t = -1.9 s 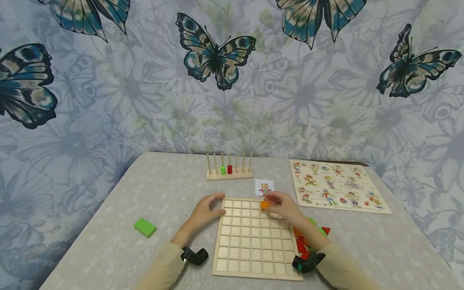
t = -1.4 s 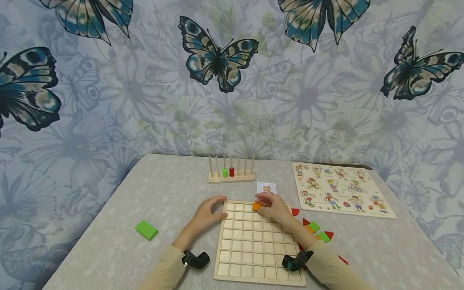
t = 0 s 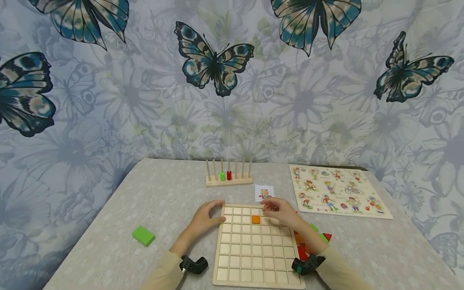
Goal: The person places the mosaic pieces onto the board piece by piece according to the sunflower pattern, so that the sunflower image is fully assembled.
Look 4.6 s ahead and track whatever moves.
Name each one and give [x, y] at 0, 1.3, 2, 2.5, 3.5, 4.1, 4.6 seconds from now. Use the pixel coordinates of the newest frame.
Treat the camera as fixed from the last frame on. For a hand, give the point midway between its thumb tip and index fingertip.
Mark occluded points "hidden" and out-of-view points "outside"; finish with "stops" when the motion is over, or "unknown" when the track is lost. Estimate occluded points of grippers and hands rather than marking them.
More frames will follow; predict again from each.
red triangle tile: [303, 225] [303, 225] [303, 225] [303, 225] [304, 222] [305, 215] [284, 213]
right hand: [257, 208] [293, 221] [294, 223] [295, 224] [296, 218] [297, 214] [276, 212]

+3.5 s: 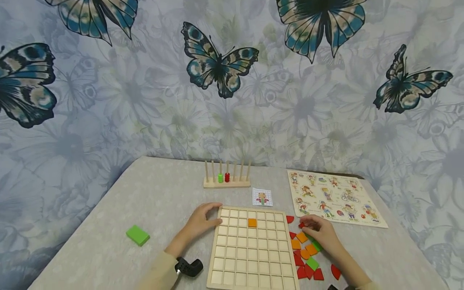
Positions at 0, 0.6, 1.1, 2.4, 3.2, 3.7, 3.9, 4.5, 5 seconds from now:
red triangle tile: [302, 226] [302, 219] [282, 216] [263, 222] stops
red triangle tile: [292, 234] [292, 234] [292, 234] [292, 234] [292, 234] [296, 229] [297, 227] [292, 221] [257, 218]
right hand: [294, 222] [295, 218] [274, 215] [256, 218] [285, 219] [286, 222] [285, 223] [281, 219] [248, 215]

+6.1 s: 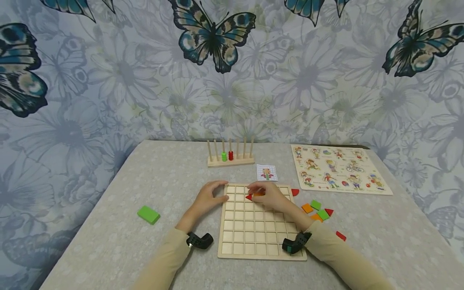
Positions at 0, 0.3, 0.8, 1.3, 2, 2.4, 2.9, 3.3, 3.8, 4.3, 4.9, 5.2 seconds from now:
orange square tile: [317, 217] [317, 217] [317, 217] [317, 217] [317, 217] [317, 217] [317, 217] [317, 217] [317, 217] [315, 218] [297, 204] [275, 205]
right hand: [243, 192] [257, 191] [258, 195] [259, 194] [276, 184] [298, 189] [317, 205] [317, 209] [312, 213] [308, 213] [290, 202] [269, 203]

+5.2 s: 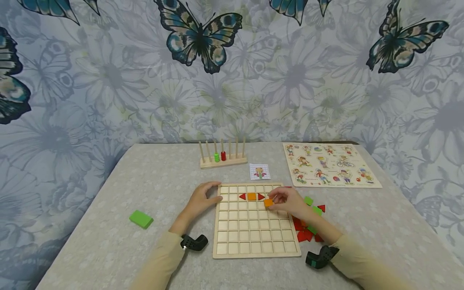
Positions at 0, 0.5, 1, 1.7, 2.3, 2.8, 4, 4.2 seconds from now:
orange round tile: [304, 220] [304, 220] [304, 220] [304, 220] [304, 220] [306, 216] [257, 204] [253, 206]
right hand: [263, 202] [256, 203] [257, 203] [272, 192] [293, 218] [295, 214] [248, 203] [245, 205]

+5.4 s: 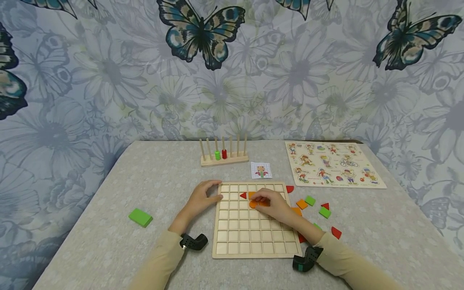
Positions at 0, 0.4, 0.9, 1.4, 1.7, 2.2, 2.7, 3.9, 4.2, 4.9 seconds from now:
orange square tile: [302, 204] [302, 204] [302, 204] [303, 204] [302, 204] [290, 200] [250, 201] [244, 205] stops
right hand: [246, 202] [260, 196] [294, 203] [294, 202] [294, 202] [282, 199] [243, 201] [237, 204] [241, 200] [278, 203]

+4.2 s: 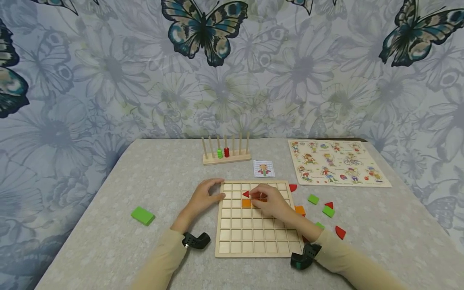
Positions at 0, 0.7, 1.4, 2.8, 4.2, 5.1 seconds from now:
orange square tile: [300, 210] [300, 209] [301, 207] [255, 212] stops
right hand: [243, 198] [280, 201] [291, 204] [247, 212] [289, 200] [321, 200]

